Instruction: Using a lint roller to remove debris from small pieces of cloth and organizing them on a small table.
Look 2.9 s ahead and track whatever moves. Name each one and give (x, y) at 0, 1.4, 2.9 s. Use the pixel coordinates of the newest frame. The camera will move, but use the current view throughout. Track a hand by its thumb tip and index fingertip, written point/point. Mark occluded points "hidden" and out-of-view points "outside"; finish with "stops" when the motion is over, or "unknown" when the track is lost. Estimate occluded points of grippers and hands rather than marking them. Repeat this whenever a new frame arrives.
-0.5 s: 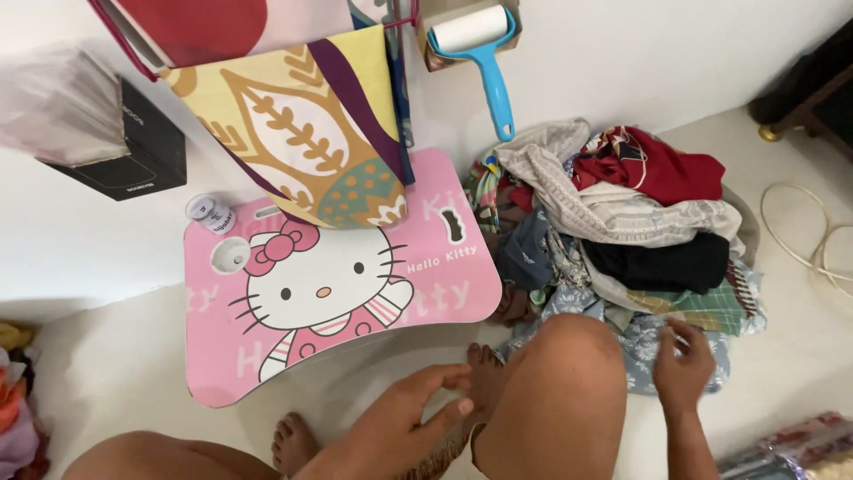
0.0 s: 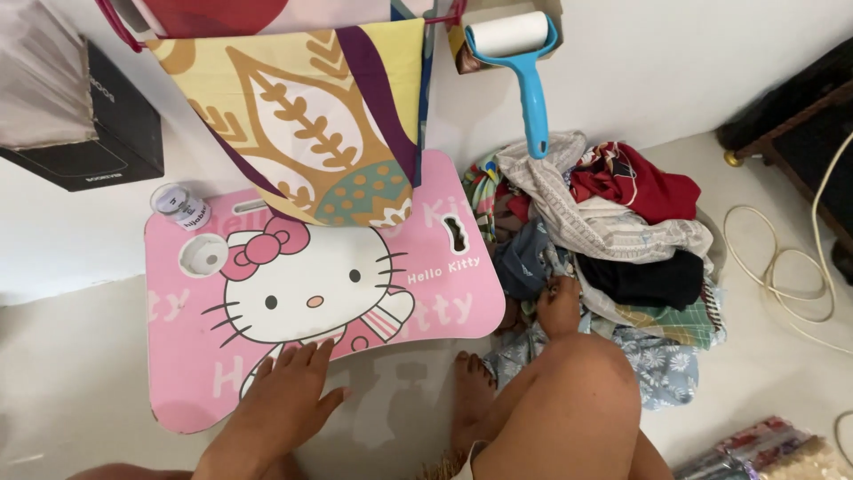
dark blue-gray patterned garment: (526, 260) (653, 157) (524, 263)
left hand: (340, 394)/(326, 342) (346, 423)/(331, 362) (472, 382)/(482, 399)
right hand: (547, 293)/(553, 282) (825, 113)/(825, 112) (600, 213)/(604, 218)

